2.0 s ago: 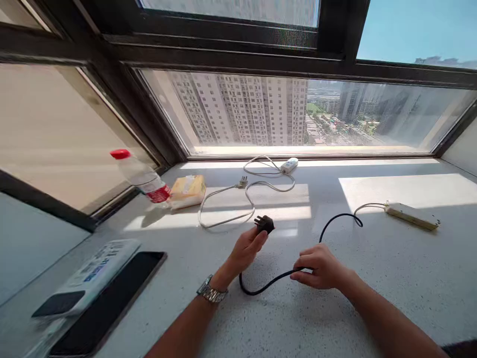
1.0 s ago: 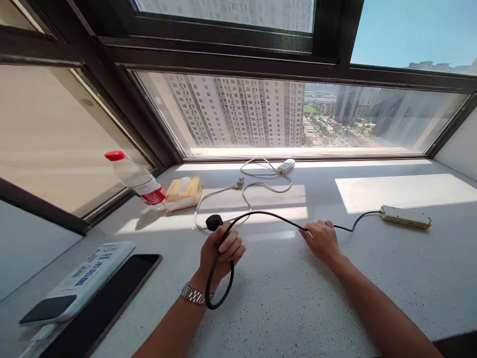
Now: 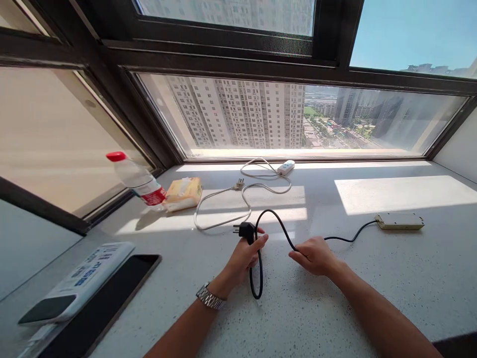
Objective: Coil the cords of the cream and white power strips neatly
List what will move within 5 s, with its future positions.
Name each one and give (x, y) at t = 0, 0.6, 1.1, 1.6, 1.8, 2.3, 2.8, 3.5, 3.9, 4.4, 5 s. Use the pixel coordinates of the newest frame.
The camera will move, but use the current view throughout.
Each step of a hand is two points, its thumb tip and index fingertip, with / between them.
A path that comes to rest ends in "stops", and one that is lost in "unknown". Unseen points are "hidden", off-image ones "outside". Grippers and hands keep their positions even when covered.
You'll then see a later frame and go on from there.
cream power strip with black cord: (400, 222) (398, 222) (400, 218) (395, 219) (379, 223) (370, 223) (367, 224) (366, 223) (352, 224) (328, 222) (334, 223)
left hand: (270, 234)/(264, 234) (261, 242)/(274, 254) (259, 249)/(277, 255) (202, 215)/(213, 221) (202, 214)/(214, 212) (262, 235)/(253, 214) (274, 259)/(282, 245) (244, 259)/(263, 266) (183, 191)/(224, 181) (254, 191)/(241, 175) (298, 235)/(299, 210)
right hand: (288, 251)/(306, 262) (313, 255)/(314, 261) (313, 225)/(322, 245) (305, 226)/(313, 235) (289, 253)/(307, 260) (287, 291)/(308, 282) (296, 258)/(307, 261) (301, 236)/(302, 243) (299, 229)/(304, 231) (289, 246)/(301, 255) (311, 243)/(314, 251)

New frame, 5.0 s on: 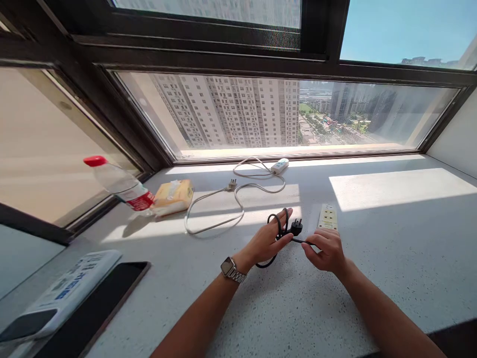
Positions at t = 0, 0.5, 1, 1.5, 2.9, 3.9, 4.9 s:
cream power strip with black cord: (327, 221) (330, 218) (327, 213) (316, 230) (347, 316) (349, 315) (328, 290)
left hand: (291, 234)/(293, 209) (301, 250)/(302, 249) (307, 271)/(297, 275) (282, 257)/(271, 258) (295, 276)/(289, 270) (298, 259)/(307, 246) (268, 203)/(271, 226)
right hand: (304, 242)/(308, 250) (316, 233)/(315, 237) (315, 237)/(312, 228) (306, 238)/(318, 212) (306, 262)/(285, 245) (310, 232)/(312, 236) (324, 213)/(302, 223)

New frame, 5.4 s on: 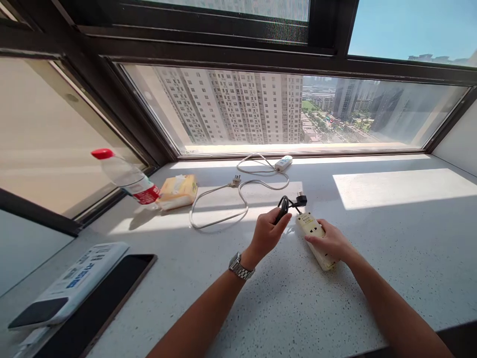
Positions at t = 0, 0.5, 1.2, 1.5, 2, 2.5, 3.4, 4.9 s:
cream power strip with black cord: (317, 240) (307, 251) (378, 207) (377, 206) (377, 206) (381, 196) (377, 194) (377, 194)
left hand: (290, 213)/(283, 225) (319, 251)/(318, 233) (314, 253)/(318, 246) (315, 256)/(320, 249) (317, 260)/(322, 252) (319, 262)/(321, 255) (250, 212)/(249, 212) (270, 249)/(268, 234)
right hand: (304, 236)/(310, 227) (303, 228)/(300, 224) (390, 204)/(403, 207) (391, 200)/(417, 203) (353, 205)/(369, 198) (362, 191)/(370, 190) (329, 221)/(329, 214) (318, 279)/(325, 265)

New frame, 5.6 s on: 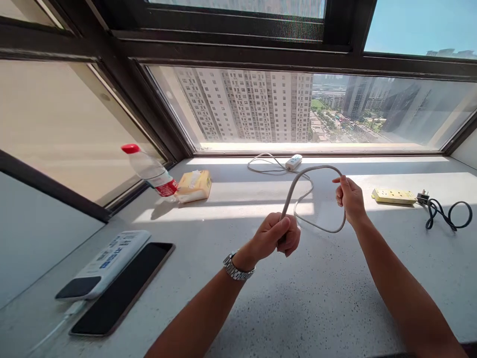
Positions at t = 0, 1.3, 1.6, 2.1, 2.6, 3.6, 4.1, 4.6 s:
white power strip with grey cord: (294, 162) (292, 166) (295, 167) (296, 169) (301, 185) (310, 190) (315, 185) (287, 202)
left hand: (291, 220)/(285, 244) (283, 215)/(295, 211) (309, 238)/(309, 239) outside (179, 214)/(175, 157) (228, 198)/(223, 207) (234, 193)/(248, 175) (282, 236)/(306, 213)
right hand: (341, 174)/(332, 184) (290, 230)/(301, 231) (301, 220)/(314, 218) (294, 221)/(292, 211) (274, 235)/(290, 237) (299, 215)/(301, 221) (327, 198)/(355, 207) (310, 236)/(343, 234)

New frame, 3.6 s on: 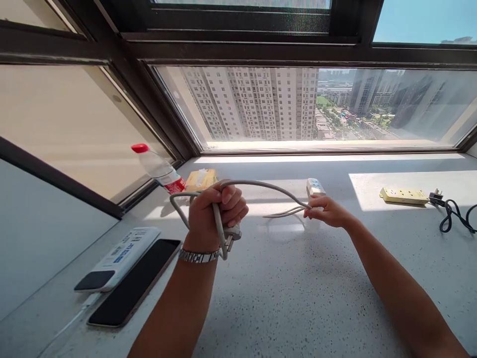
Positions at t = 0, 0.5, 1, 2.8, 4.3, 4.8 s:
white power strip with grey cord: (315, 189) (320, 185) (292, 202) (282, 202) (278, 238) (289, 258)
left hand: (232, 197)/(227, 206) (239, 193)/(252, 174) (286, 237)/(311, 214) (101, 213)/(104, 219) unknown
right hand: (304, 215)/(306, 221) (334, 198)/(363, 208) (315, 238)/(351, 236) (270, 250)/(291, 258) (278, 245)/(279, 239) (283, 248)/(284, 241)

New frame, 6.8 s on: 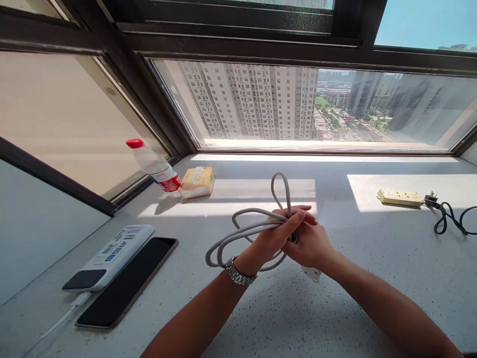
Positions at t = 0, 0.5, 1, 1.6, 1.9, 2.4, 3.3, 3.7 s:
white power strip with grey cord: (308, 257) (316, 238) (318, 233) (313, 228) (313, 229) (322, 229) (331, 242) (339, 241)
left hand: (305, 212)/(315, 225) (302, 210)/(300, 194) (280, 201)/(266, 174) (267, 193)/(264, 190) (271, 189)/(259, 196) (262, 190)/(259, 191) (267, 194)/(265, 187) (262, 192)/(260, 184)
right hand: (281, 237)/(280, 226) (297, 216)/(302, 218) (302, 211)/(305, 212) (297, 214)/(299, 209) (299, 210)/(301, 206) (312, 204)/(304, 199) (312, 229)/(300, 232) (322, 231)/(308, 236)

